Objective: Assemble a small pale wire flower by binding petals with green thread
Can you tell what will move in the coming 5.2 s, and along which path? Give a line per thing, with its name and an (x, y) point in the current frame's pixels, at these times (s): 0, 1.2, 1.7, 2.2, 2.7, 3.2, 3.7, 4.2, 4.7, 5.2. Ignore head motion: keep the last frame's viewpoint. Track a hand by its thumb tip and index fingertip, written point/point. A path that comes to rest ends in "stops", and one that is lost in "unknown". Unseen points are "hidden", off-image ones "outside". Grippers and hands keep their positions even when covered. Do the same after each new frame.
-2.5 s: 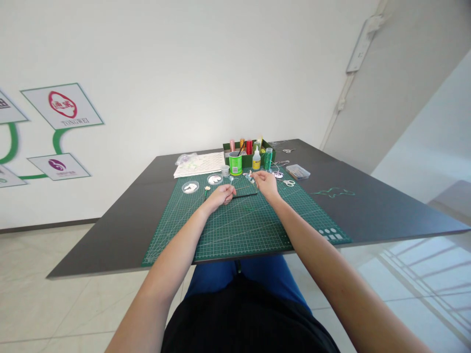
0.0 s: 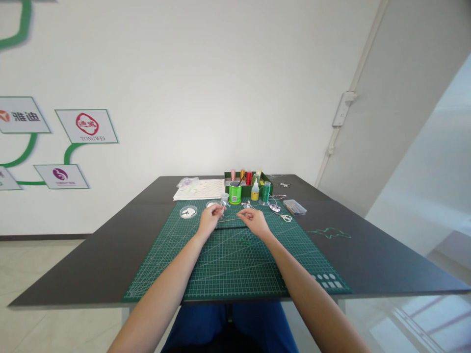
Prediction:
small pale blue wire flower: (224, 206) (235, 211) (235, 212) (230, 210) (230, 212) (234, 218) (238, 222) (239, 220) (231, 208) (226, 206)
green binding thread: (237, 216) (249, 238) (247, 233) (236, 220) (234, 224) hidden hidden hidden (245, 237) (244, 239)
left hand: (224, 210)/(225, 209) (236, 219)/(233, 216) (236, 218)/(233, 217) (229, 215)/(227, 215) (227, 217)/(227, 218) (226, 222)/(230, 225) (229, 223)/(233, 227) (234, 219)/(235, 223) (227, 211)/(228, 212) (224, 210)/(225, 211)

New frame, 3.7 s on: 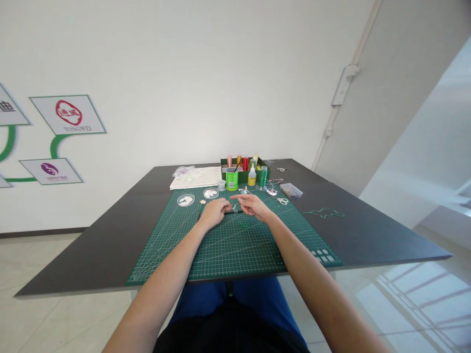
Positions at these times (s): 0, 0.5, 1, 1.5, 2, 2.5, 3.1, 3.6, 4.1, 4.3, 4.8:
small pale blue wire flower: (235, 207) (236, 205) (227, 194) (223, 192) (226, 198) (234, 205) (238, 208) (235, 199) (228, 195) stops
left hand: (226, 208)/(230, 212) (231, 204)/(232, 208) (224, 197)/(225, 198) (221, 197)/(222, 198) (222, 202)/(224, 204) (228, 208)/(232, 210) (231, 209)/(235, 212) (230, 202)/(232, 205) (225, 200)/(227, 201) stops
right hand: (238, 199)/(230, 198) (238, 201)/(233, 200) (236, 206)/(230, 207) (235, 208)/(231, 211) (238, 203)/(236, 206) (241, 198)/(238, 200) (242, 195)/(235, 195) (238, 201)/(234, 201) (237, 205)/(232, 207) (237, 205)/(232, 208) (236, 204)/(235, 210)

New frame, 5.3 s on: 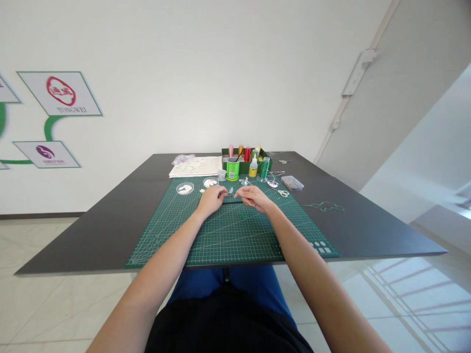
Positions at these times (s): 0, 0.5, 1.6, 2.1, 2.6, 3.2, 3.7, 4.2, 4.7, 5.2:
small pale blue wire flower: (231, 191) (236, 194) (233, 188) (226, 182) (221, 178) (224, 181) (227, 184) (231, 188) (245, 203) (239, 221)
green binding thread: hidden hidden hidden (240, 184) (250, 182) (250, 182) (247, 196) (244, 215) (250, 209) (258, 213)
left hand: (225, 194)/(228, 196) (230, 195)/(232, 198) (232, 192)/(231, 191) (226, 186)/(225, 185) (220, 182)/(219, 181) (224, 184)/(223, 183) (227, 188)/(227, 187) (227, 194)/(229, 195) (235, 205)/(240, 208) (229, 224)/(235, 227)
right hand: (238, 192)/(236, 198) (240, 188)/(232, 187) (238, 185)/(231, 196) (246, 183)/(244, 184) (257, 181)/(256, 180) (265, 182)/(266, 173) (230, 195)/(225, 192) (236, 197)/(234, 201) (246, 191)/(239, 195) (241, 211)/(229, 208)

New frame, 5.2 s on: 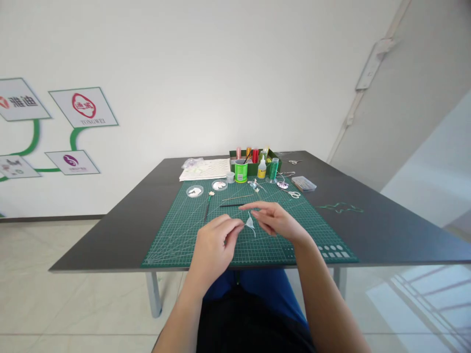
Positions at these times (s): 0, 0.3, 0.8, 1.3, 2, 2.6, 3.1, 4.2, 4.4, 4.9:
small pale blue wire flower: (249, 223) (244, 222) (236, 212) (249, 197) (273, 188) (284, 187) (279, 183) (255, 192) (268, 204) (266, 211)
green binding thread: (268, 215) (275, 218) (279, 232) (257, 241) (287, 257) (297, 155) hidden (288, 195) (302, 199) (262, 240)
left hand: (239, 226)/(245, 229) (234, 228)/(238, 232) (227, 219)/(232, 224) (236, 204)/(242, 207) (254, 196)/(257, 198) (260, 191)/(269, 193) (249, 192)/(264, 189) (246, 210)/(243, 200) (258, 217)/(256, 212) (252, 228)/(257, 224)
right hand: (251, 213)/(239, 210) (247, 237)/(237, 235) (251, 259)/(237, 257) (275, 264)/(255, 266) outside/(281, 300) (348, 152)/(285, 133) (270, 185)/(242, 177) (301, 216)/(297, 194) (318, 223)/(328, 187) (296, 273)/(256, 236)

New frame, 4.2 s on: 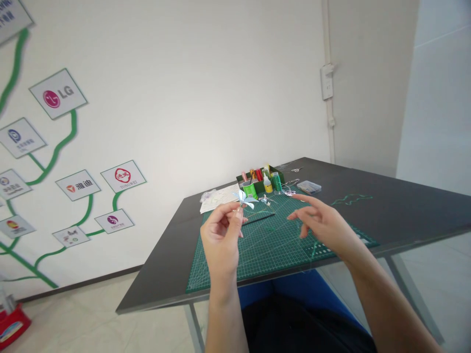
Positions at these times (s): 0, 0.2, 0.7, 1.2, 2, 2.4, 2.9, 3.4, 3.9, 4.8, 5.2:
small pale blue wire flower: (245, 199) (255, 204) (254, 208) (266, 212) (267, 215) (268, 217) (272, 219) (275, 217) (276, 207) (273, 201) (270, 203)
green binding thread: (281, 199) (286, 198) (259, 226) (269, 231) (268, 247) (265, 229) (256, 203) (255, 209) (261, 210) (271, 234) (276, 244)
left hand: (242, 209)/(241, 206) (250, 213)/(251, 211) (248, 218)/(252, 217) (255, 222)/(260, 221) (255, 225)/(263, 223) (254, 230)/(264, 227) (255, 229)/(265, 227) (257, 228)/(267, 227) (261, 217)/(270, 216) (258, 211)/(267, 210) (255, 213)/(263, 212)
right hand: (292, 211)/(290, 196) (298, 211)/(302, 185) (276, 235)/(258, 228) (295, 247)/(271, 240) (304, 272)/(277, 257) (294, 228)/(268, 234) (269, 181)/(246, 185) (261, 192)/(246, 196) (267, 208)/(254, 210) (299, 260)/(277, 257) (316, 282)/(290, 274)

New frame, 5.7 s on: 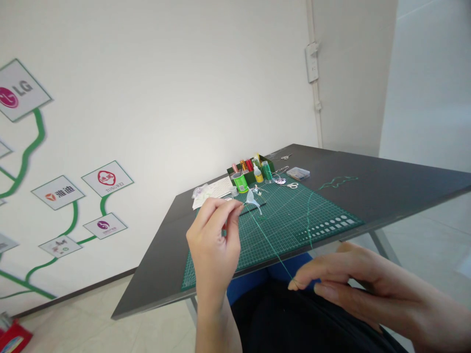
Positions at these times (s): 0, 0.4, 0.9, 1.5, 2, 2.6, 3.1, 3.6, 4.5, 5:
small pale blue wire flower: (251, 198) (254, 200) (254, 201) (257, 203) (257, 200) (257, 196) (254, 193) (251, 189) (248, 190) (241, 191)
green binding thread: (270, 245) (276, 252) (278, 251) (261, 204) (240, 180) (241, 184) (245, 196) (248, 207) (253, 214) (259, 202)
left hand: (238, 208)/(246, 208) (239, 210)/(248, 209) (240, 211)/(249, 210) (241, 214)/(251, 212) (242, 209)/(252, 208) (243, 204)/(253, 204) (241, 201)/(250, 201) (241, 193)/(246, 196) (242, 196)/(244, 195) (236, 200)/(236, 197)
right hand: (321, 292)/(296, 283) (329, 298)/(301, 289) (324, 274)/(291, 274) (290, 204)/(263, 213) (252, 152)/(232, 157) (245, 164)/(234, 168) (250, 193)/(240, 196) (262, 213)/(250, 218) (276, 230)/(261, 232) (282, 216)/(271, 211)

